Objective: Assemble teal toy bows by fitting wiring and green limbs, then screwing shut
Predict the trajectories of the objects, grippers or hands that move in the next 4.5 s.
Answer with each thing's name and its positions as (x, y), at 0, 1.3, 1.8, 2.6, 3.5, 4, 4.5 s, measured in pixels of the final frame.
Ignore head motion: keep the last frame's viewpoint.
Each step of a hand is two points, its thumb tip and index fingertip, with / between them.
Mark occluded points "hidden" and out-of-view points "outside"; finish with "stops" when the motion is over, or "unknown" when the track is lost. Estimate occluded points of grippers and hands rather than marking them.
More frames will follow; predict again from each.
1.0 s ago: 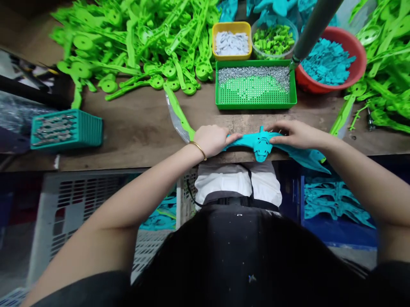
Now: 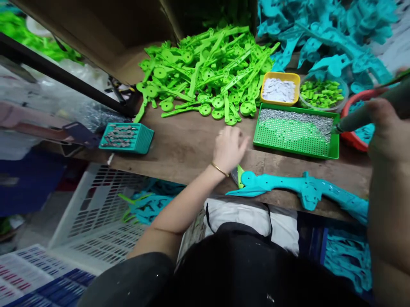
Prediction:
teal toy bow with green limbs: (309, 189) (278, 182) (267, 181) (287, 177) (280, 172) (289, 170) (283, 173)
black and green electric screwdriver: (381, 107) (260, 99) (239, 100) (290, 95) (268, 117) (287, 107) (302, 100)
left hand: (250, 144)/(242, 142) (238, 135)/(237, 132) (240, 135)/(237, 133) (234, 130)/(232, 129) (244, 158)/(237, 148) (244, 156)/(236, 149) (237, 163)/(232, 146)
right hand: (365, 97)/(407, 66) (259, 76)/(266, 71) (230, 90)/(239, 86) (290, 77)/(293, 72) (270, 99)/(271, 93) unknown

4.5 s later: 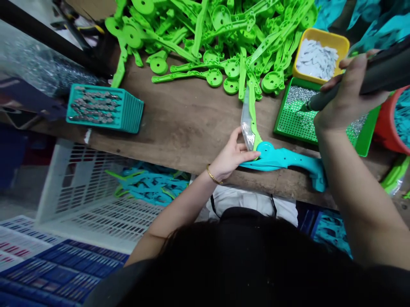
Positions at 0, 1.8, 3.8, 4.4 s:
black and green electric screwdriver: (365, 79) (367, 92) (372, 103) (379, 101)
left hand: (262, 153)/(249, 129) (259, 159)/(252, 139) (243, 160)/(241, 149) (262, 160)/(259, 150)
right hand: (374, 55)/(381, 52) (409, 57)/outside outside (375, 81)/(381, 81)

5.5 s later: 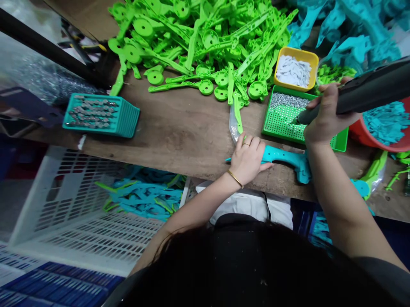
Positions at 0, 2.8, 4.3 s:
teal toy bow with green limbs: (303, 165) (286, 159) (284, 152)
black and green electric screwdriver: (359, 94) (354, 99) (356, 115)
left hand: (271, 164)/(263, 146) (271, 162)/(268, 145) (283, 173)/(276, 139)
right hand: (336, 87)/(346, 81) (351, 78)/(358, 78) (371, 91)/(376, 84)

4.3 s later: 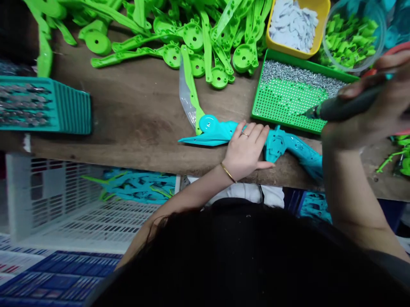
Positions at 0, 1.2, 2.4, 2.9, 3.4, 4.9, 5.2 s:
teal toy bow with green limbs: (276, 143) (275, 144) (273, 145) (272, 144) (254, 141) (249, 134) (247, 135)
black and green electric screwdriver: (365, 101) (365, 175) (383, 99) (376, 147) hidden (381, 143) (361, 139)
left hand: (274, 166)/(267, 128) (270, 162)/(267, 127) (270, 162)/(268, 129) (271, 164)/(267, 128) (258, 163)/(251, 125) (289, 159)/(279, 126) (293, 158)/(279, 125)
right hand: (394, 67)/(403, 56) (360, 172)/(380, 148) (403, 60)/(398, 53) (361, 135)/(368, 126) unknown

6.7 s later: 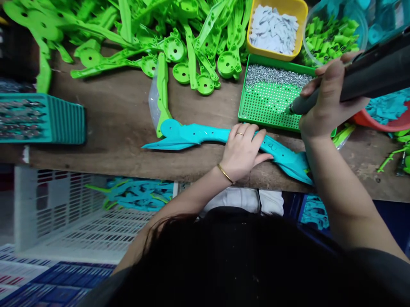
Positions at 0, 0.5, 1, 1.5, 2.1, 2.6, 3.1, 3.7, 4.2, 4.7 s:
black and green electric screwdriver: (356, 82) (347, 134) (337, 135) (364, 73) (373, 134) (370, 154) (374, 116) (369, 83) (390, 167) hidden
left hand: (273, 157)/(264, 132) (273, 154)/(263, 131) (272, 153)/(265, 132) (271, 143)/(249, 131) (268, 145)/(253, 133) (265, 142)/(255, 133) (268, 144)/(257, 133) (281, 170)/(277, 169) (299, 170)/(300, 185) (293, 170)/(296, 182)
right hand: (335, 63)/(345, 59) (344, 121)/(357, 98) (307, 132)/(322, 109) (332, 65)/(336, 59) outside (339, 156)/(361, 135) (387, 97)/(398, 79) (356, 62)/(362, 56) outside unknown

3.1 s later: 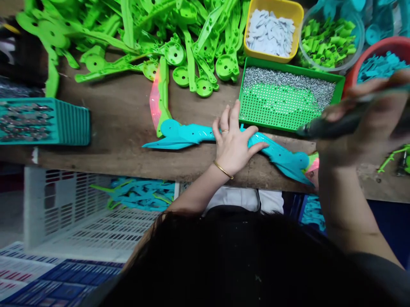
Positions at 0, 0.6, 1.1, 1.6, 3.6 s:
teal toy bow with green limbs: (241, 138) (241, 144) (240, 143) (240, 143) (229, 137)
black and green electric screwdriver: (362, 118) (360, 85) (381, 167) hidden (384, 128)
left hand: (265, 145)/(255, 135) (278, 171)/(274, 170) (296, 171)/(298, 185) (291, 171)/(294, 183) (287, 172)/(289, 183)
right hand: (373, 100)/(383, 83) (346, 66)/(353, 59) outside unknown

